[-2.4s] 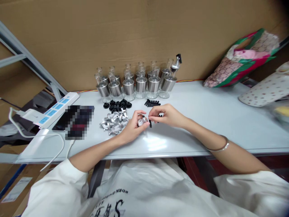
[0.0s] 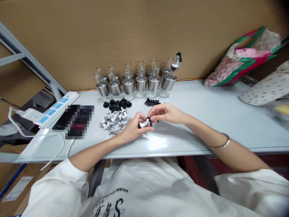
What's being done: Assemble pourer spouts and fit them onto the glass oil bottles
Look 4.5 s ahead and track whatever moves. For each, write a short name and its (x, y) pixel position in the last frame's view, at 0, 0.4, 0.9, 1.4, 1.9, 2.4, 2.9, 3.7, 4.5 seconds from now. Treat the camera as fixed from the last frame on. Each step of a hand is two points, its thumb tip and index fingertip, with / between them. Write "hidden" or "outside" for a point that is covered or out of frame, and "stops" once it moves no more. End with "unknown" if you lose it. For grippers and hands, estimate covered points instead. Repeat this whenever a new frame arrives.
silver pourer spout with black stopper: (144, 124) (144, 124) (144, 125) (144, 124) (144, 125) (145, 127) (145, 128) (149, 120) (151, 114)
small black flip cap: (150, 121) (150, 121) (149, 122) (149, 120) (150, 122) (149, 124) (150, 124) (152, 112) hidden
left hand: (153, 128)/(144, 122) (154, 128)/(145, 128) (154, 130)/(144, 128) (154, 128)/(143, 127) (154, 129)/(144, 127) (154, 132)/(144, 131) (155, 133)/(145, 131) (153, 128)/(151, 121) (149, 126)/(149, 113)
right hand: (151, 121)/(149, 119) (150, 121)/(148, 119) (150, 121)/(148, 121) (150, 122)/(149, 117) (151, 124)/(153, 119) (150, 127)/(152, 122) (154, 124)/(149, 122) (152, 111)/(150, 111) (147, 122)/(145, 115)

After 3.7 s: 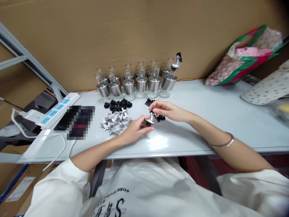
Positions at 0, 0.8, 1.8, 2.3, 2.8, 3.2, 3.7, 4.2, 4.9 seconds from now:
silver pourer spout with black stopper: (149, 120) (152, 114) (163, 61) (190, 49) (169, 96) (165, 92) (160, 92) (157, 95) (153, 97)
small black flip cap: (152, 112) hidden (167, 51) (198, 29) (181, 64) (170, 88) (166, 85) (162, 83) (155, 84)
glass oil bottle with steel sleeve: (154, 84) (154, 84) (154, 83) (154, 88) (149, 125) (149, 127) stops
left hand: (153, 129)/(152, 122) (149, 126)/(150, 113) (148, 124)/(149, 119) (151, 125)/(138, 106) (157, 143)/(154, 131) (159, 145)/(156, 134) (160, 145)/(159, 129) (159, 146)/(161, 124) (159, 145)/(162, 120)
right hand: (152, 111)/(150, 111) (148, 122)/(146, 115) (153, 73)/(157, 61) (160, 69)/(180, 56) (150, 107)/(165, 94) (146, 112)/(165, 82) (144, 116)/(159, 82) (144, 124)/(156, 97) (142, 124)/(151, 99)

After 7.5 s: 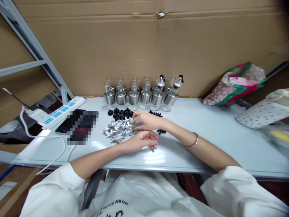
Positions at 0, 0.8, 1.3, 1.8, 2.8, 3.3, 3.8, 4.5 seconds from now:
left hand: (160, 143)/(158, 139) (150, 126)/(155, 134) (154, 128)/(152, 135) (153, 126)/(152, 134) (153, 126)/(152, 133) (151, 124)/(152, 131) (150, 125)/(152, 132) (151, 128)/(152, 133)
right hand: (134, 130)/(133, 127) (153, 127)/(151, 124) (157, 119)/(154, 122) (160, 126)/(160, 127) (159, 121)/(158, 123) (152, 129)/(151, 130) (154, 131)/(152, 130) (154, 131)/(153, 131)

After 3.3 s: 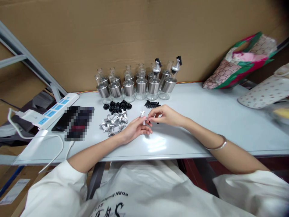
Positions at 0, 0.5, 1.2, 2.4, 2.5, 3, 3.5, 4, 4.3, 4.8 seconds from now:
silver pourer spout body: (143, 116) (143, 117) (143, 117) (145, 121) (146, 122) (145, 122) (145, 123) (146, 126) (146, 127) (148, 125)
left hand: (147, 115)/(149, 122) (146, 116)/(149, 123) (147, 119)/(149, 124) (148, 122)/(145, 130) (149, 122)/(146, 130) (149, 123)/(146, 131) (150, 123)/(148, 132) (152, 125)/(148, 137) (151, 127)/(146, 137) (147, 119)/(148, 132)
right hand: (148, 120)/(148, 121) (151, 121)/(149, 121) (151, 122)/(150, 122) (150, 119)/(151, 115) (149, 119)/(150, 116) (148, 117)/(153, 118) (148, 115)/(154, 118) (145, 116)/(153, 122) (149, 119)/(141, 119) (154, 120)/(148, 121)

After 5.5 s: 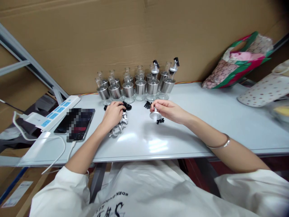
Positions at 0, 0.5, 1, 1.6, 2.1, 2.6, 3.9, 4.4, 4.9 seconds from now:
silver pourer spout body: (155, 114) (155, 113) (156, 110) (152, 121) (151, 120) (149, 121) (147, 113) stops
black rubber stopper: hidden (122, 108) (121, 107) (144, 117) (144, 115) (142, 115) (141, 115) (144, 117) (143, 117)
left hand: (121, 109)/(126, 110) (123, 109)/(125, 105) (125, 105)/(126, 102) (142, 122)/(143, 120) (144, 121)/(141, 115) (138, 119)/(139, 117) (136, 118)/(137, 115) (138, 122)/(140, 118) (138, 121)/(141, 118)
right hand: (154, 105)/(152, 111) (154, 104)/(153, 110) (156, 100)/(154, 107) (151, 114)/(151, 119) (151, 114)/(149, 118) (151, 114)/(149, 117) (153, 112)/(152, 112) (152, 112)/(151, 109) (150, 111)/(149, 112)

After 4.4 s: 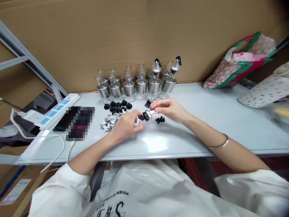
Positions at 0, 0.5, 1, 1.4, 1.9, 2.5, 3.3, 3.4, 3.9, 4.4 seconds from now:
left hand: (139, 121)/(140, 117) (139, 120)/(142, 117) (141, 120)/(145, 116) (145, 123)/(145, 119) (144, 122)/(146, 118) (143, 122)/(145, 118) (146, 124)/(148, 120) (146, 124)/(147, 120) (146, 124)/(146, 119) (148, 122)/(147, 116)
right hand: (154, 111)/(152, 109) (152, 110)/(150, 111) (153, 112)/(152, 112) (155, 113)/(155, 114) (153, 116)/(154, 114) (151, 117)/(152, 116) (152, 115)/(155, 117) (151, 115)/(156, 117) (152, 117)/(152, 117) (147, 116)/(144, 118)

